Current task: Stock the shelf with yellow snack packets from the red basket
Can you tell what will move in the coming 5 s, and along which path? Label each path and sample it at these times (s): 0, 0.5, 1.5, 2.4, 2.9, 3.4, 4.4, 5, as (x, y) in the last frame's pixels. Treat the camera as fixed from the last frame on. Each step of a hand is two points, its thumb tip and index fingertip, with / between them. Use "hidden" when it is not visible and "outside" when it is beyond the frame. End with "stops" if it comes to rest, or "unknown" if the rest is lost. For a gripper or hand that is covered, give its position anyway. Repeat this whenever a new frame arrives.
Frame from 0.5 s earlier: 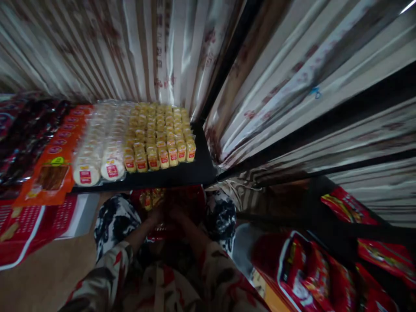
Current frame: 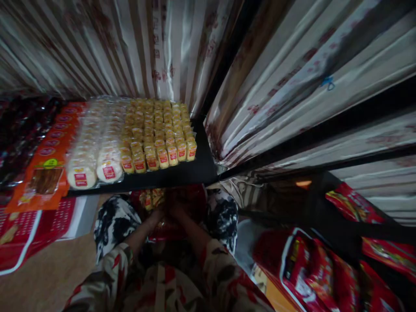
yellow snack packet with red label: hidden hidden (169, 197) (165, 178) (163, 164) (163, 164) (162, 160) (162, 160)
right hand: (166, 207)/(166, 209) (167, 207)/(167, 207) (179, 198)/(181, 188) (167, 185)/(169, 175) (166, 170)/(168, 156) (169, 176)/(166, 165) (171, 179)/(165, 168) (164, 212)/(166, 212)

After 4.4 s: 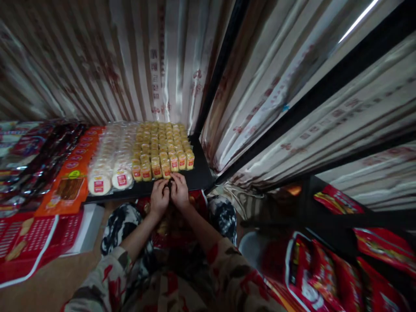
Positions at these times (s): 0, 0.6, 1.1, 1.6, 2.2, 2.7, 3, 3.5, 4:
yellow snack packet with red label: hidden hidden hidden hidden hidden (169, 209) (171, 204) (178, 188) (177, 172)
left hand: (167, 188)/(170, 181) (167, 223)/(170, 222) unknown
right hand: (174, 184)/(169, 174) (168, 220)/(169, 220) unknown

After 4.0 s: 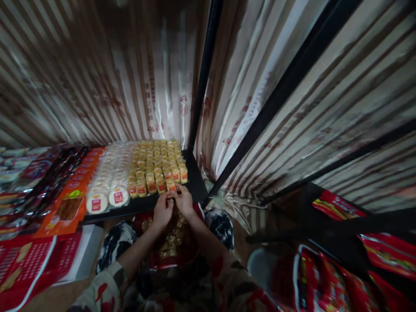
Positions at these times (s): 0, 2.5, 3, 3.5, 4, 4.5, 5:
yellow snack packet with red label: hidden hidden hidden (177, 218) (176, 211) (177, 206) (178, 201)
left hand: (170, 200)/(173, 193) (179, 240)/(183, 237) unknown
right hand: (174, 192)/(173, 185) (182, 231)/(177, 229) (185, 230)/(181, 228) (178, 214)/(176, 209) (179, 206)/(178, 199) (184, 201)/(183, 195) (185, 195)/(184, 191)

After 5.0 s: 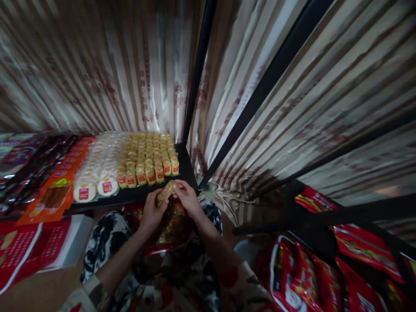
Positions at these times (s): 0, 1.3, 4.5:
yellow snack packet with red label: (166, 192) (172, 141) (176, 139)
left hand: (167, 200)/(162, 191) (168, 138)/(165, 133) (165, 210)/(171, 206)
right hand: (173, 186)/(174, 182) (182, 156)/(180, 154) (174, 194)/(169, 193)

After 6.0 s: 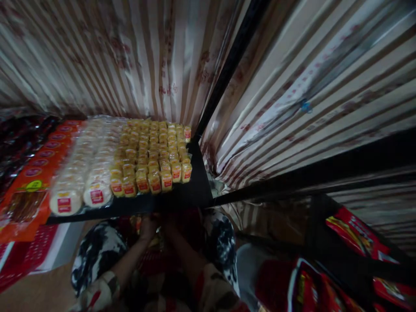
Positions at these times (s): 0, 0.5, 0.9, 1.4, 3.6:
yellow snack packet with red label: hidden hidden (163, 224) (186, 166) (195, 141)

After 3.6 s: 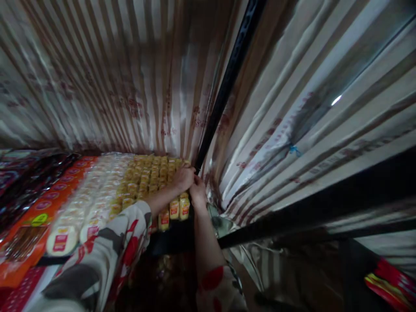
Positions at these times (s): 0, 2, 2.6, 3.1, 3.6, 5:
yellow snack packet with red label: hidden (157, 281) (163, 280) (162, 281) (162, 271) (192, 171)
left hand: (192, 174)/(195, 174) (161, 297)/(160, 280) (159, 292)/(158, 274) (149, 306)/(154, 286) (148, 287)/(150, 269) (188, 170)/(190, 164)
right hand: (191, 180)/(189, 174) (162, 282)/(160, 276) (164, 263)/(166, 263) (174, 262)/(174, 276) (176, 263)/(179, 267) (199, 181)/(197, 173)

